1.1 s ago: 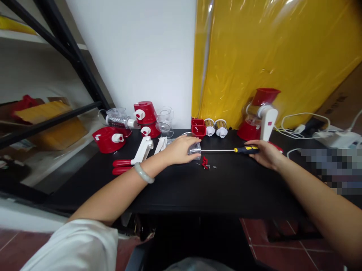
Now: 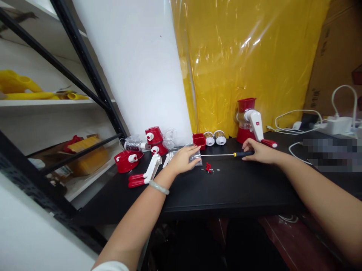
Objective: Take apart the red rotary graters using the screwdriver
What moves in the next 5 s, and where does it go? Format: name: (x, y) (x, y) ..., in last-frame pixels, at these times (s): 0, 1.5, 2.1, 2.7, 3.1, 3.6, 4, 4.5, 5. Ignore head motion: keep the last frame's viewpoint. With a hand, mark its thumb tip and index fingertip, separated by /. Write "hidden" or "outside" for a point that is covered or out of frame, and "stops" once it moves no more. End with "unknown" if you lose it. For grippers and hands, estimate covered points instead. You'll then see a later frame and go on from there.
right hand: (242, 158)/(243, 150) (246, 139)/(248, 143) (249, 141)/(250, 138) (247, 140)/(247, 143) (249, 142)/(250, 137) (249, 143)/(249, 137) (244, 144)/(246, 143) (243, 145)/(247, 141) (243, 139)/(246, 141)

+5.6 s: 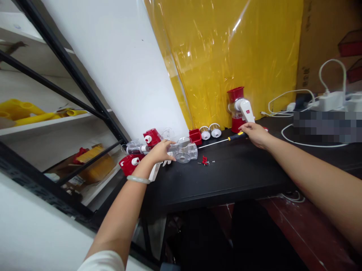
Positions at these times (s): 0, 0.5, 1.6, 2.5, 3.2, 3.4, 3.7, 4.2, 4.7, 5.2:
long screwdriver with black and yellow handle: (228, 139) (229, 142) (230, 134) (229, 134) (226, 132) (226, 133) (227, 134) (226, 132) (226, 132) (225, 135)
clear plastic grater housing: (183, 151) (186, 145) (178, 145) (184, 146) (183, 145) stops
left hand: (176, 161)/(176, 143) (178, 149)/(179, 131) (165, 140)/(166, 141) (173, 141)/(173, 144) (171, 141)/(172, 144) stops
right hand: (239, 127)/(241, 129) (239, 129)/(240, 131) (241, 122)/(243, 124) (241, 121)/(243, 123) (241, 122)/(242, 122) (240, 123)/(242, 122) (245, 117)/(240, 126) (240, 126)/(241, 120) (242, 123)/(242, 123) (239, 129)/(239, 127)

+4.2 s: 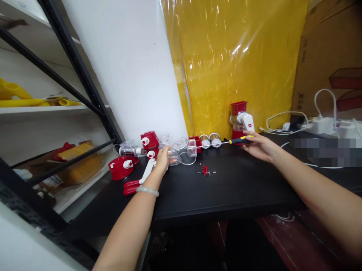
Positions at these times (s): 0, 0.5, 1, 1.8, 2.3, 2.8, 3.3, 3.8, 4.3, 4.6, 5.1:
long screwdriver with black and yellow handle: (229, 142) (229, 143) (228, 146) (227, 145) (225, 147) (229, 152) (224, 147) (226, 145) (230, 141) (230, 143) (231, 148)
clear plastic grater housing: (182, 151) (181, 151) (180, 151) (180, 151) (179, 151) (181, 151) (178, 150) (178, 150) (175, 147) (180, 148) (185, 151)
left hand: (170, 145)/(170, 148) (170, 146)/(170, 148) (168, 146)/(169, 148) (167, 146)/(169, 148) (166, 145)/(168, 148) (169, 146)/(169, 148) (165, 146)/(167, 147) (165, 145)/(165, 147) (164, 140)/(158, 136) (171, 140)/(164, 135) (178, 141)/(170, 136)
right hand: (244, 138)/(245, 132) (247, 136)/(246, 135) (243, 141)/(243, 139) (239, 139)/(241, 137) (236, 145)/(239, 140) (238, 144)/(237, 151) (235, 148)/(234, 144) (237, 144)/(236, 143) (241, 139)/(244, 140) (240, 140)/(243, 142) (239, 143)/(243, 145)

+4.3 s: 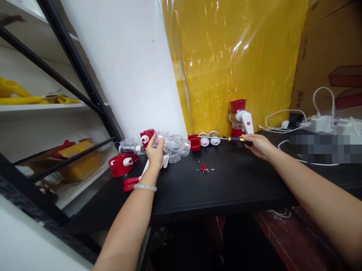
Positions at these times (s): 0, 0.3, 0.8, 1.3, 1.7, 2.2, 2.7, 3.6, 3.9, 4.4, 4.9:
long screwdriver with black and yellow handle: (228, 139) (228, 141) (229, 146) (229, 147) (226, 153) (225, 147) (223, 141) (233, 147) (229, 143) (230, 143) hidden
clear plastic grater housing: (174, 145) (179, 146) (184, 149) (182, 152) (183, 152) (182, 157) (182, 160) (181, 156) stops
left hand: (162, 138)/(157, 134) (170, 138)/(163, 133) (177, 139)/(169, 134) (172, 139)/(168, 140) (168, 140)/(171, 144) (169, 150)/(171, 153) (171, 157)/(169, 157) (191, 159)/(192, 147) stops
right hand: (239, 137)/(242, 138) (238, 138)/(241, 140) (237, 141)/(241, 143) (237, 143)/(240, 143) (236, 153)/(235, 147) (233, 151)/(230, 148) (230, 145)/(228, 144) (237, 146)/(237, 147) (235, 142)/(226, 138) (239, 126)/(239, 129) unknown

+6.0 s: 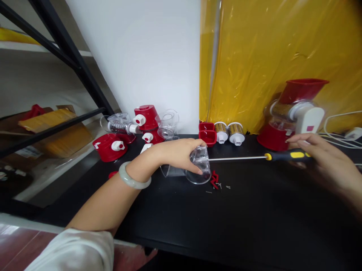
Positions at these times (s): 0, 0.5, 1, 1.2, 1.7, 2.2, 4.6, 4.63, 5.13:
right hand: (293, 138)/(289, 142) (297, 159)/(296, 148) unknown

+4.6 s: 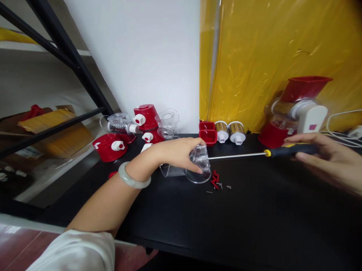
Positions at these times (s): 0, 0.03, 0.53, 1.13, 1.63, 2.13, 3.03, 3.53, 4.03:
long screwdriver with black and yellow handle: (266, 154) (266, 154) (266, 155) (266, 156) (265, 160) (268, 156) (261, 148) (266, 141) (234, 112)
clear plastic grater housing: (187, 162) (187, 162) (187, 162) (187, 162) (188, 162) (187, 161) (184, 135) (186, 132) (199, 126)
left hand: (201, 173)/(206, 149) (201, 172)/(206, 149) (201, 172)/(206, 149) (201, 172)/(206, 149) (201, 172)/(206, 149) (202, 172)/(207, 148) (194, 145)/(209, 145) (190, 138)/(213, 130) (205, 139)/(216, 107)

